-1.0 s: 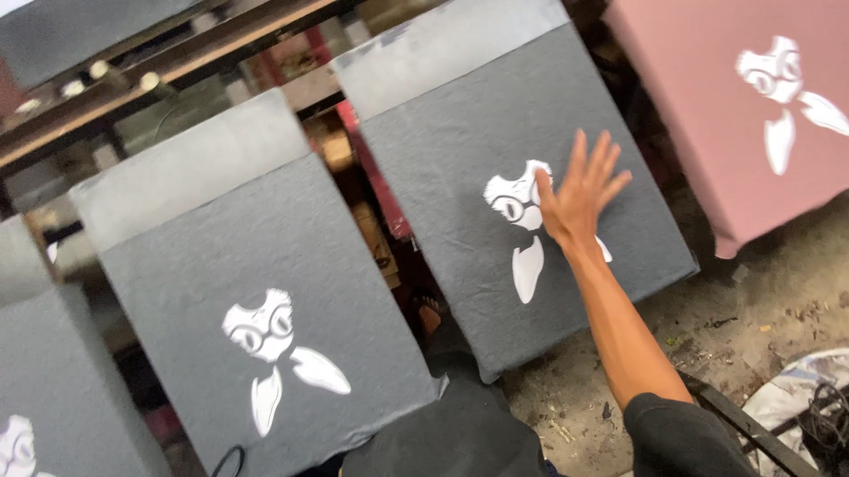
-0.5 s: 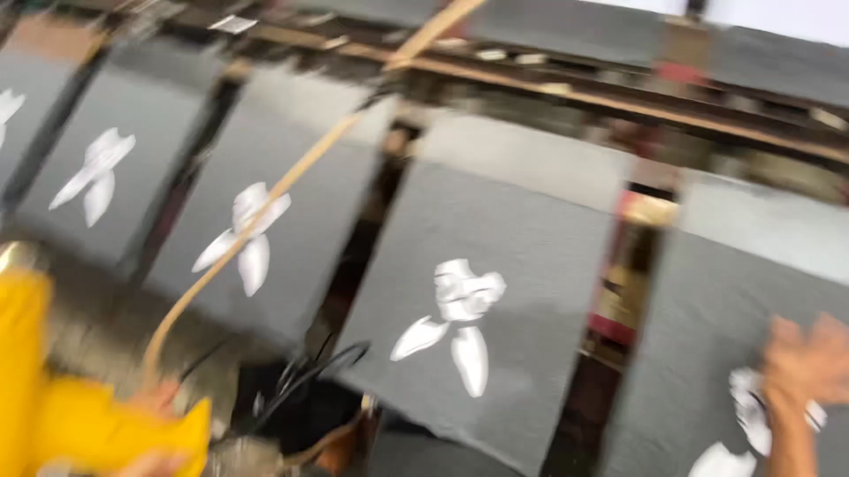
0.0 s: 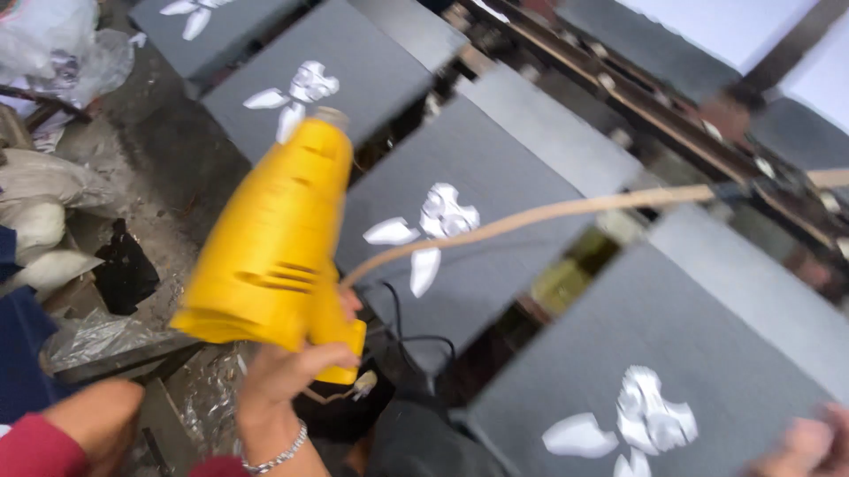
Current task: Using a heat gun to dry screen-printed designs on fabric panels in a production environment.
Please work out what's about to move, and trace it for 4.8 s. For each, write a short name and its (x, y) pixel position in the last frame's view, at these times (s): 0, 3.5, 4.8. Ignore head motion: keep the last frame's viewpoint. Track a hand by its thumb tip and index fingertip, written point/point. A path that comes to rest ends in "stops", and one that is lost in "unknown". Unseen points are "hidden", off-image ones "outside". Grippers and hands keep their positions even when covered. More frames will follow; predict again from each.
yellow heat gun: (276, 252) (421, 258) outside
right hand: (755, 424)/(766, 365) (358, 348)/(452, 289) outside

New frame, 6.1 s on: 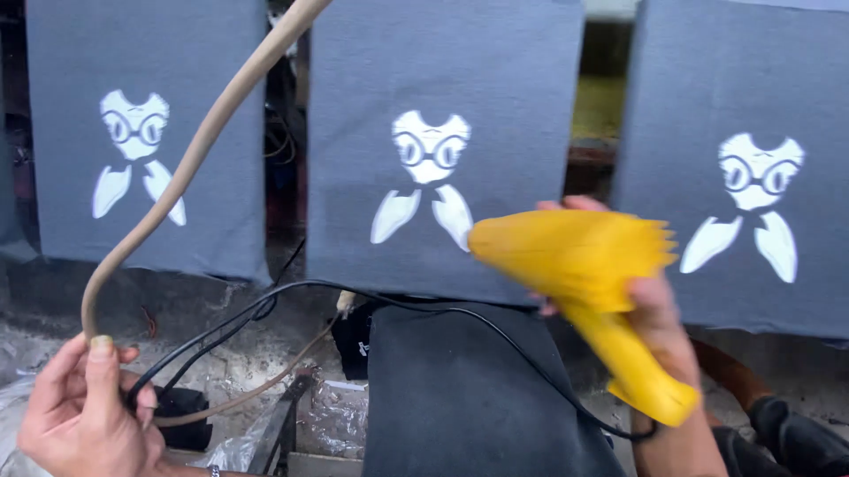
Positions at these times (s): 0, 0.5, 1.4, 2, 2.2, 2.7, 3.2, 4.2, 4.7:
yellow heat gun: (586, 278) (356, 284) (332, 268) (358, 211) (334, 246) (333, 278) (387, 231) (443, 243) (431, 219)
tan and black power cable: (139, 232) (4, 213) (19, 182) outside (7, 163) (16, 165) (22, 151) (18, 131) (31, 149)
left hand: (102, 334)/(94, 332) outside outside outside outside outside outside outside outside
right hand: (630, 284)/(570, 203) (337, 280)/(362, 223) (310, 267)/(348, 208) (344, 201)/(364, 190) (322, 234)/(350, 196) (322, 269)/(350, 213) (375, 221)/(392, 208) (440, 227)/(457, 210) (431, 208)/(442, 190)

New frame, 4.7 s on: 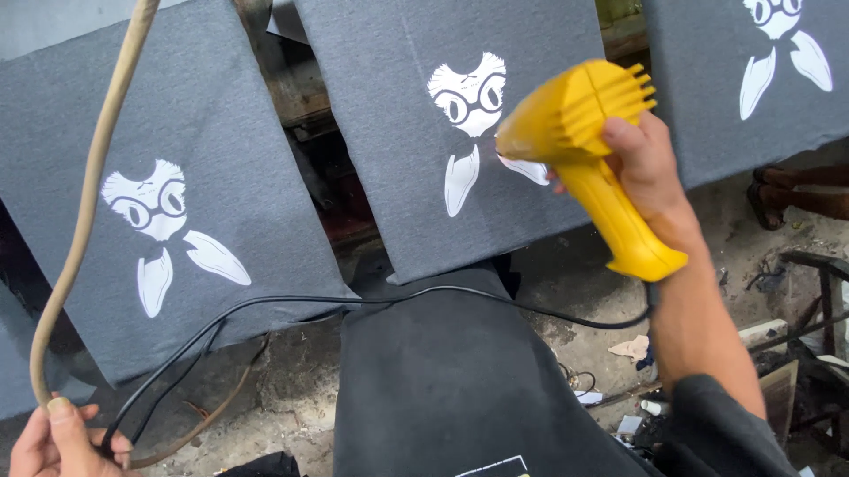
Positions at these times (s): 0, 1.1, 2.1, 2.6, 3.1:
yellow heat gun: (584, 143) (642, 194) (611, 157) (555, 97) (574, 107)
tan and black power cable: (69, 272) (98, 265) (96, 272) (107, 303) (103, 308)
left hand: (58, 400)/(63, 398) (92, 399)/(93, 400) (102, 405)/(102, 405) (101, 432)/(101, 431) (99, 435)/(100, 434)
right hand: (601, 124)/(569, 113) (646, 181)/(618, 128) (627, 144)/(585, 113) (568, 81)/(542, 77) (581, 87)/(558, 86)

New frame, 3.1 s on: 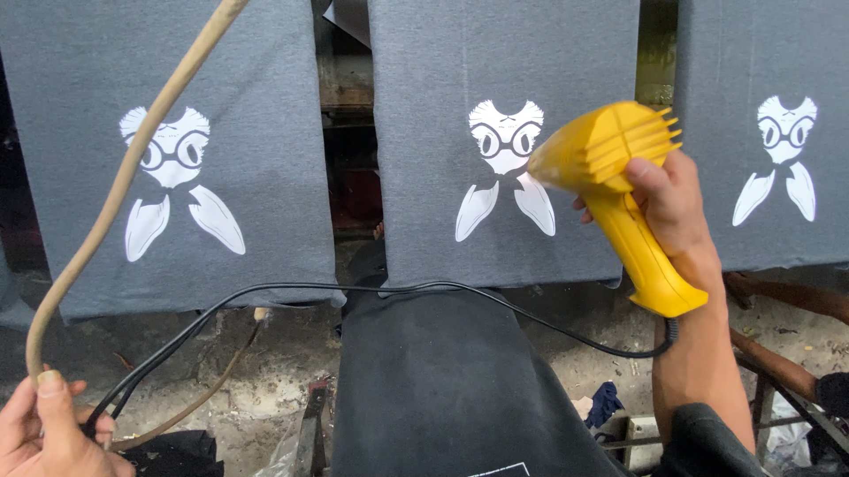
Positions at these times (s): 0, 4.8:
yellow heat gun: (608, 178) (540, 260)
tan and black power cable: (90, 241) (103, 209)
left hand: (48, 373)/(47, 372) (28, 365)/(38, 362)
right hand: (621, 163)/(597, 154) (535, 252)/(515, 199)

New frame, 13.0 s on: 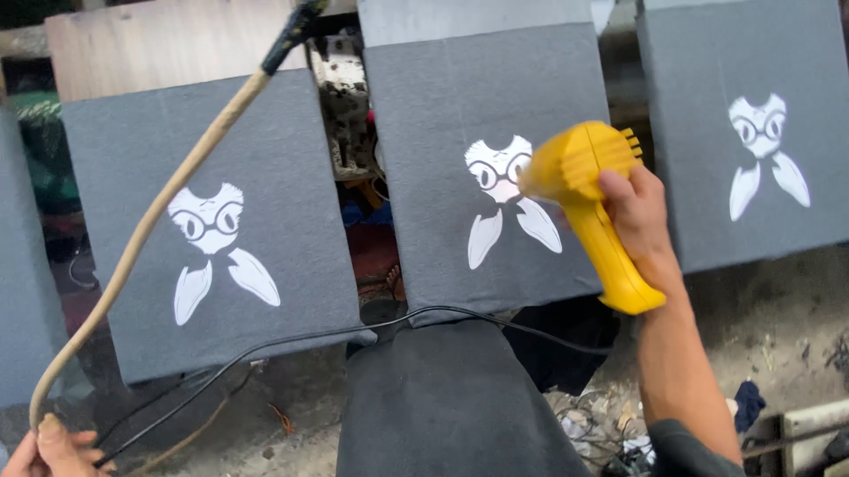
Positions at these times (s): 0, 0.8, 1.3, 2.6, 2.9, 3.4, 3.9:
yellow heat gun: (590, 189) (588, 185) (560, 174) (584, 142) (603, 113) (612, 121) (531, 120)
tan and black power cable: hidden (172, 306) (171, 313) (181, 289) (179, 278) (177, 278) (181, 300)
right hand: (599, 174)/(581, 169) (595, 166)/(580, 164) (572, 155)/(558, 153) (594, 115)/(574, 115) (621, 86)/(600, 91) (626, 93)/(608, 106) (547, 100)/(530, 104)

